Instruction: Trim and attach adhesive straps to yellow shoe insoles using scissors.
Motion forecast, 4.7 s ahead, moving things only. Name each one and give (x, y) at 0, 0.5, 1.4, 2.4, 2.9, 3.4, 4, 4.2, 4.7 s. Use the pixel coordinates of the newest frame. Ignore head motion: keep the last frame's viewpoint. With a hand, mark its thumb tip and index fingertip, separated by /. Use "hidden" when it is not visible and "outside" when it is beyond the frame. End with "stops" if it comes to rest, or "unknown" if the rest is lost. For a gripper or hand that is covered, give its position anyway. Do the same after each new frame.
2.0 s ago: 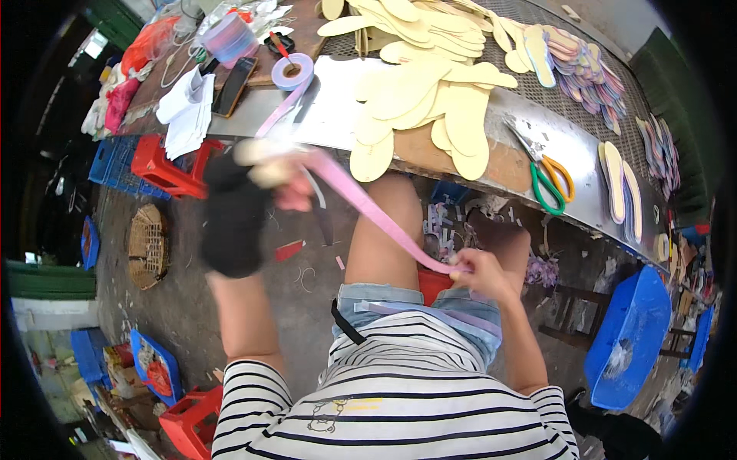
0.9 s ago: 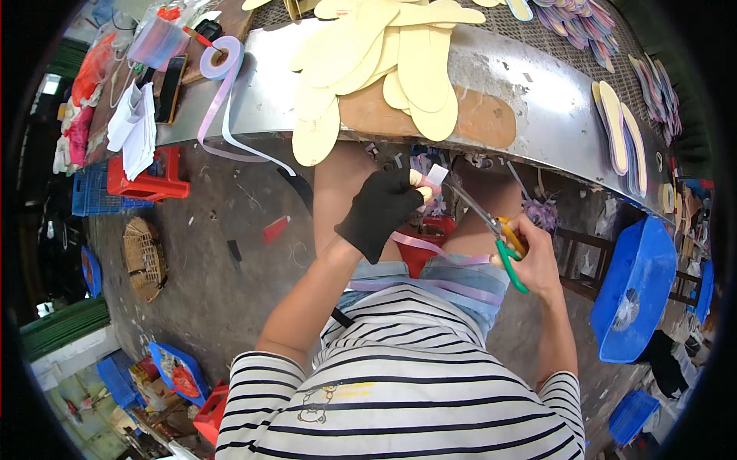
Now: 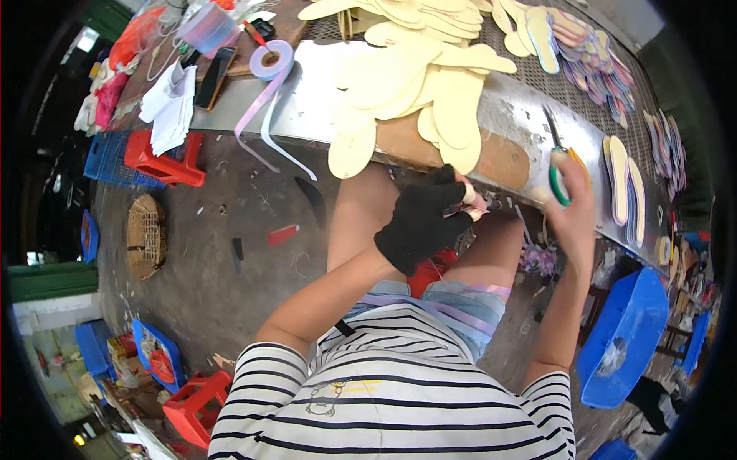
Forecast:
pink adhesive strap: (477, 207) (477, 226) (436, 233) (502, 260) (469, 246) (472, 246) (494, 176) (484, 170) (495, 155)
yellow shoe insole: (391, 72) (404, 59) (489, 98) (444, 169) (459, 177) (465, 183) (466, 174) (454, 162) (467, 156)
left hand: (476, 216)/(478, 203) (418, 84)/(397, 57) (480, 166)/(482, 170) (449, 155)/(446, 129) (468, 190)/(463, 163) (474, 195)/(470, 162) (485, 157)/(495, 128) (468, 143)/(478, 117) (484, 119)/(483, 101)
right hand: (542, 189)/(557, 161) (498, 173)/(490, 171) (512, 158)/(497, 146) (551, 206)/(542, 191) (512, 179)/(507, 169) (514, 175)/(513, 167) (502, 164)/(496, 166) (490, 185)/(487, 175) (481, 174)/(480, 179)

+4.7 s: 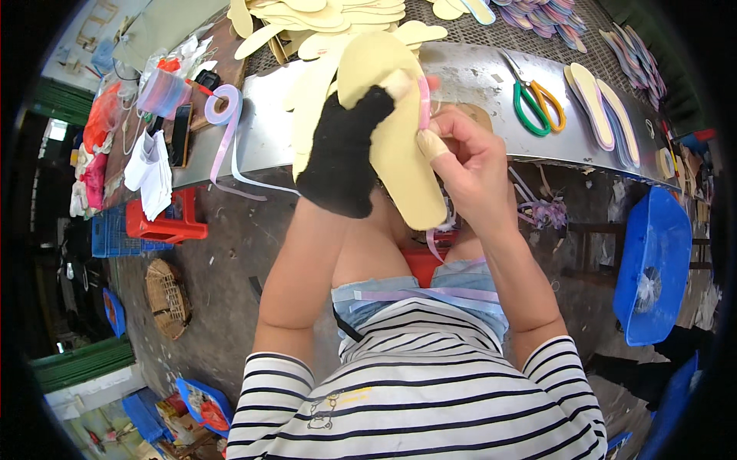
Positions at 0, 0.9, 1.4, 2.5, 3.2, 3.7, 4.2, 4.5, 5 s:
pink adhesive strap: (425, 121) (392, 168) (407, 200) (424, 192) (413, 215) (384, 203) (353, 187) (329, 147) (312, 151)
yellow shoe insole: (394, 132) (327, 140) (361, 138) (374, 132) (385, 246) (360, 249) (364, 223) (357, 212) (337, 196)
left hand: (388, 90)/(399, 74) (346, 128)/(349, 105) (400, 146)/(395, 125) (408, 160)/(396, 133) (393, 253)/(384, 242) (360, 226)/(372, 208) (386, 198)/(372, 177) (354, 163)/(345, 157) (342, 172)/(367, 169)
right hand: (420, 145)/(422, 149) (426, 177)/(421, 181) (413, 193)/(414, 199) (411, 144)/(410, 140) (443, 193)/(439, 178) (428, 225)/(433, 214) (387, 218)/(391, 215) (395, 214)/(399, 213) (407, 169)/(404, 160)

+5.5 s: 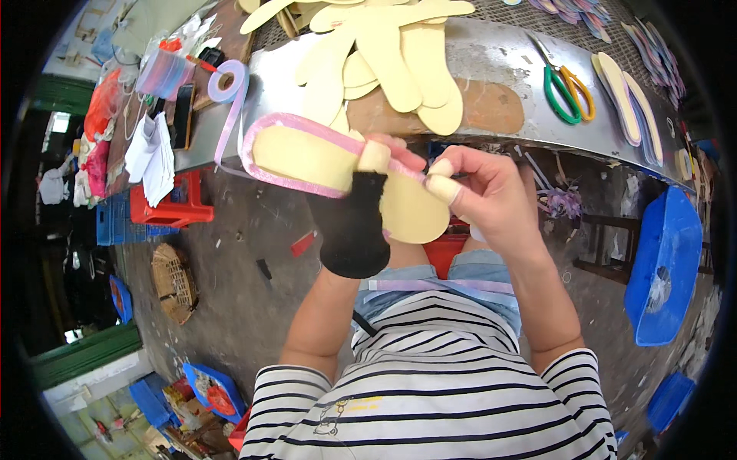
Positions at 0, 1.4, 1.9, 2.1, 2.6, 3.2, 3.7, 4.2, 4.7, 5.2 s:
green and orange handled scissors: (560, 83) (470, 227) (517, 88) (523, 91) stops
pink adhesive strap: (320, 131) (358, 129) (376, 107) (392, 100) (463, 126) (478, 183) (468, 138) (480, 188) (465, 141) (483, 118)
yellow shoe insole: (351, 172) (400, 182) (414, 165) (423, 161) (451, 183) (453, 208) (447, 197) (457, 213) (451, 198) (444, 102)
left hand: (379, 148)/(386, 144) (383, 135)/(403, 139) (421, 139)/(424, 136) (433, 142)/(436, 136) (465, 169)/(463, 169) (454, 123)/(459, 126) (414, 93)/(441, 104) (443, 136)/(452, 144) (425, 130)/(440, 139) (429, 151)/(443, 167)
right hand: (432, 181)/(431, 180) (453, 261)/(469, 228) (526, 115)/(533, 103) (465, 168)/(465, 185) (485, 178)/(486, 181) (470, 145)/(482, 161) (466, 182)/(465, 190) (478, 139)/(472, 150) (456, 173)/(461, 193) (485, 153)/(481, 143)

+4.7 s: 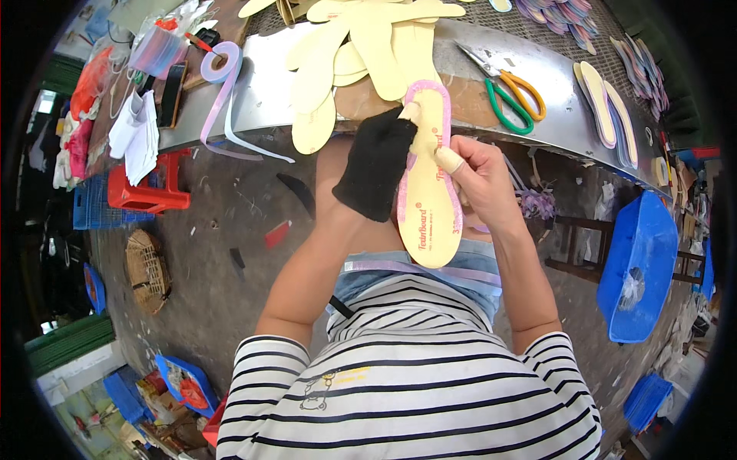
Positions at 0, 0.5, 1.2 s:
pink adhesive strap: (446, 127) (463, 107) (460, 101)
yellow shoe insole: (430, 178) (428, 90) (437, 102)
left hand: (409, 115)/(422, 124) (412, 133)/(423, 149) (435, 119)/(440, 134)
right hand: (435, 154)/(439, 174) (464, 138)/(460, 129) (456, 166)/(474, 115)

